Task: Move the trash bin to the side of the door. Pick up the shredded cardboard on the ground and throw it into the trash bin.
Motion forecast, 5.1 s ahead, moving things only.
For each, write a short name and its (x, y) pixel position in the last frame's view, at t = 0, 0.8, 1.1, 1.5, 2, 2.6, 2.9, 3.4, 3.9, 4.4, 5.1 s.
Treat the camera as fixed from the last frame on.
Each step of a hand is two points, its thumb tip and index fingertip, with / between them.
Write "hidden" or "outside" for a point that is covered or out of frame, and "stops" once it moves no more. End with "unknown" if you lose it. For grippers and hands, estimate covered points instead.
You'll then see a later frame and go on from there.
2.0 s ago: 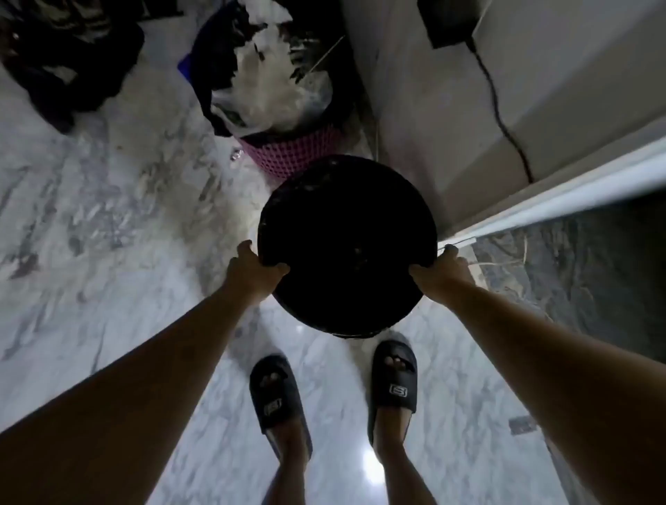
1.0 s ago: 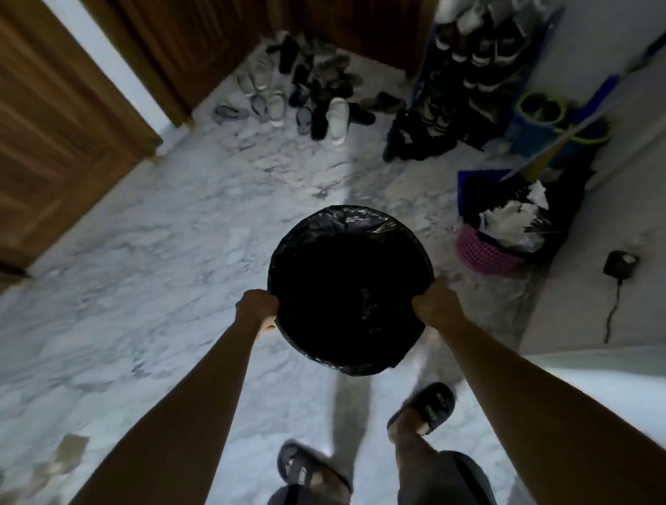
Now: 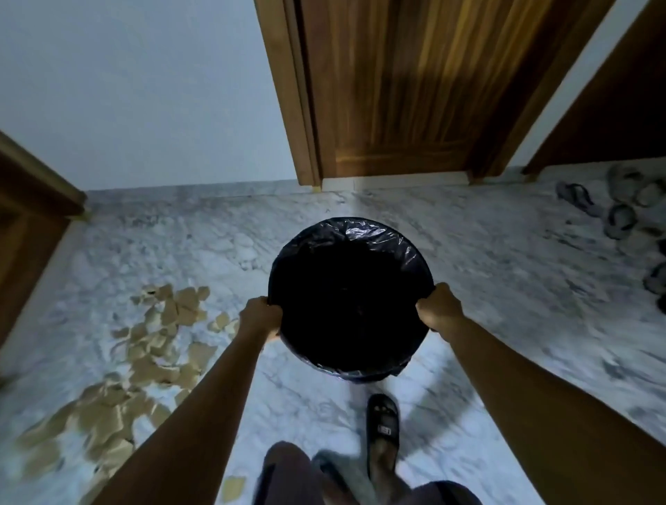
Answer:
pink trash bin with black liner: (351, 299) (353, 285) (349, 280) (352, 270) (352, 270) (352, 270) (352, 270) hidden hidden hidden hidden
bunch of torn cardboard pieces: hidden hidden hidden hidden (229, 490) (229, 490) (229, 490) (227, 499) (223, 455) (236, 448) (197, 437)
bunch of torn cardboard pieces: hidden hidden hidden hidden hidden outside outside outside (184, 497) (195, 487) (197, 480)
left hand: (276, 317)/(280, 309) (307, 280)/(307, 273) (317, 272)/(307, 268) (286, 250)/(268, 243) (130, 441)/(108, 421) outside outside (203, 503)/(181, 490) (206, 481)/(188, 472) (217, 477)/(208, 464) (220, 469)/(199, 459)
right hand: (421, 304)/(433, 294) (379, 272)/(384, 274) (368, 273)/(381, 269) (330, 247)/(338, 232) (182, 396)/(181, 362) outside outside (225, 497)/(217, 484) (222, 463)/(217, 454) (234, 455)/(226, 427) (196, 443)/(195, 423)

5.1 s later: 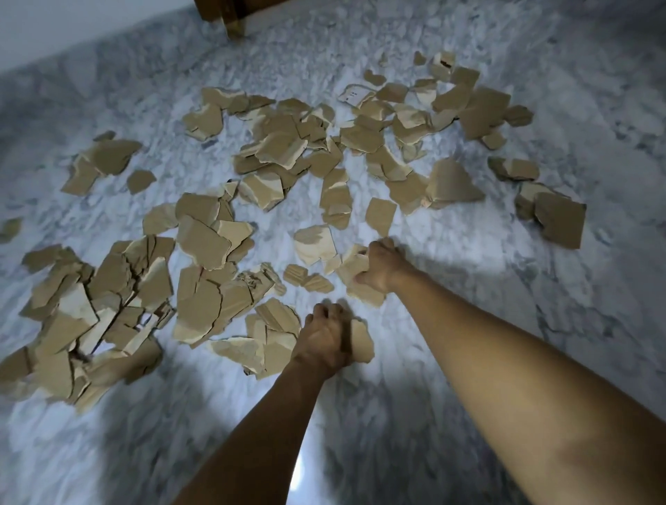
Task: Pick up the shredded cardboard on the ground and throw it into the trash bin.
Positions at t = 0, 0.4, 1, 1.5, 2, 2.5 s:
bunch of torn cardboard pieces: (362, 275) (377, 300) (313, 311) (288, 313) (360, 302) (337, 282)
bunch of torn cardboard pieces: (354, 340) (353, 339) (188, 358) (209, 372) (265, 362) (260, 365)
left hand: (351, 357)/(337, 306) (355, 347)/(357, 318) (242, 346)/(238, 332) (240, 374)/(229, 334) (287, 375)/(287, 323) (278, 377)/(278, 303)
right hand: (354, 281)/(371, 256) (367, 310)/(391, 286) (291, 322)/(311, 289) (279, 328)/(292, 286) (353, 310)/(360, 294) (319, 296)/(346, 266)

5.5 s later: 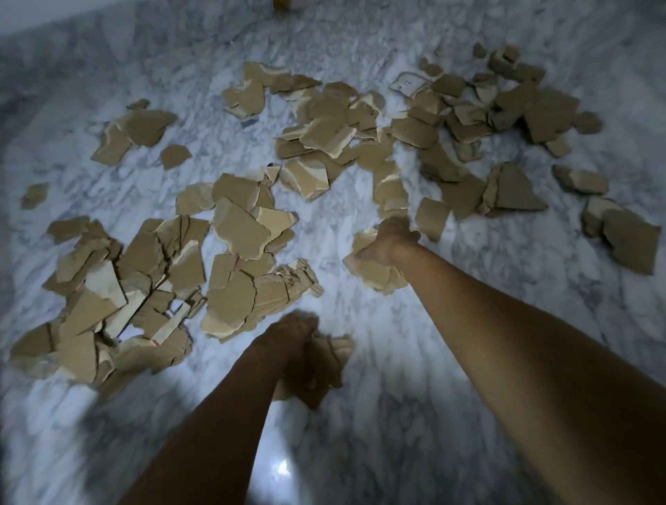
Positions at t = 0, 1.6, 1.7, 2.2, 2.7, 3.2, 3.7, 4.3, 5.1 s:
bunch of torn cardboard pieces: (375, 262) (523, 275) (527, 274) (614, 249) (603, 254) (600, 262) (582, 271) (556, 267) (596, 220)
bunch of torn cardboard pieces: (317, 364) (416, 252) (419, 249) (445, 217) (442, 285) (440, 280) (440, 274) (445, 279) (532, 196)
left hand: (324, 376)/(325, 323) (435, 233)/(441, 210) (440, 236)/(442, 212) (480, 217)/(470, 193) (475, 292)/(461, 247) (476, 290)/(465, 252) (478, 280)/(467, 231) (473, 270)/(473, 236) (546, 182)/(552, 165)
right hand: (351, 255)/(380, 229) (539, 276)/(547, 264) (540, 280)/(552, 270) (614, 227)/(624, 230) (605, 234)/(623, 231) (596, 245)/(610, 233) (597, 255)/(608, 244) (559, 251)/(571, 241) (624, 219)/(627, 213)

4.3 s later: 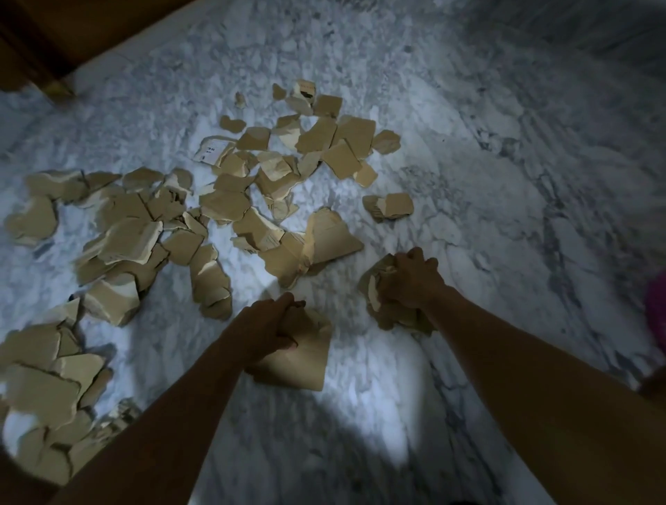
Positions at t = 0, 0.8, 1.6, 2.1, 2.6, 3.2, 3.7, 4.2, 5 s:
bunch of torn cardboard pieces: (393, 296) (404, 246) (389, 221) (403, 248) (513, 170) outside outside hidden hidden
bunch of torn cardboard pieces: (293, 349) (342, 242) (333, 259) (332, 257) (435, 152) outside outside hidden hidden
bunch of torn cardboard pieces: hidden hidden hidden hidden hidden hidden hidden (286, 241) (224, 255)
left hand: (296, 349)/(294, 308) (332, 241)/(339, 217) (321, 247)/(336, 219) (330, 242)/(333, 212) (446, 152)/(435, 134) outside outside (418, 62)/(399, 78) unknown
right hand: (376, 294)/(394, 270) (414, 249)/(416, 241) (371, 220)/(385, 208) (389, 243)/(406, 227) (512, 133)/(519, 138) outside outside (437, 101)/(440, 100) (272, 264)/(297, 237)

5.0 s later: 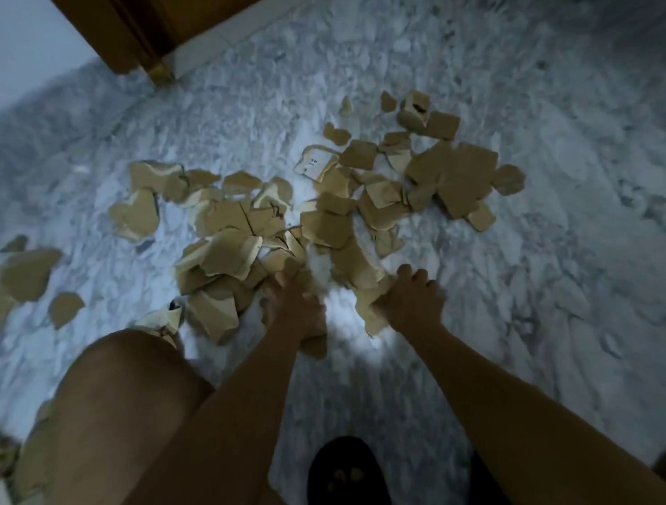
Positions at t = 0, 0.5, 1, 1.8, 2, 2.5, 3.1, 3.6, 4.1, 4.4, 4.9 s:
bunch of torn cardboard pieces: (375, 305) (415, 276) (344, 289) (488, 240) (482, 253) (515, 206) (458, 208) (533, 210) (537, 209) (518, 178) (526, 191)
bunch of torn cardboard pieces: (350, 310) (309, 300) (318, 342) (406, 284) (422, 280) (438, 210) (409, 178) (473, 167) (492, 159) (502, 103) (482, 80)
right hand: (375, 305)/(403, 279) (415, 275)/(425, 263) (357, 283)/(372, 263) (488, 233)/(499, 232) (496, 260)/(492, 248) (516, 194)/(524, 190) (461, 205)/(464, 194) (535, 203)/(542, 203) (541, 205)/(552, 204) (517, 179)/(522, 172) (525, 187)/(539, 171)

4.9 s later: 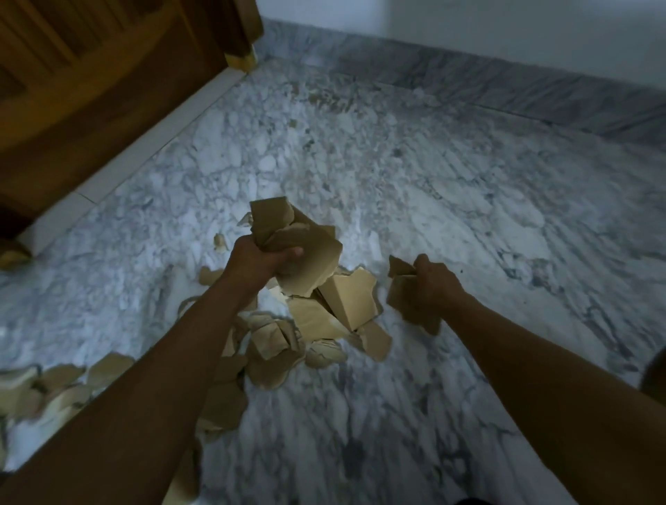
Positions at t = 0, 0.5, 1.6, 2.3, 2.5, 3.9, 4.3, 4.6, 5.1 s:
bunch of torn cardboard pieces: (412, 296) (361, 295) (357, 288) (366, 339) (368, 343) (377, 314) (323, 384) (342, 372) (397, 294)
bunch of torn cardboard pieces: (297, 246) (278, 273) (303, 306) (310, 372) (323, 377) (276, 327) (255, 341) (266, 340) (324, 329)
left hand: (305, 253)/(292, 239) (280, 272)/(284, 259) (304, 315)/(296, 299) (316, 394)/(316, 360) (332, 385)/(330, 356) (291, 334)/(283, 306) (265, 350)/(259, 326) (277, 353)/(269, 326) (333, 328)/(323, 311)
right hand: (408, 294)/(418, 271) (358, 301)/(369, 281) (377, 285)/(381, 271) (362, 358)/(365, 327) (364, 353)/(367, 322) (373, 320)/(381, 305) (310, 399)/(315, 375) (347, 388)/(336, 345) (399, 300)/(409, 289)

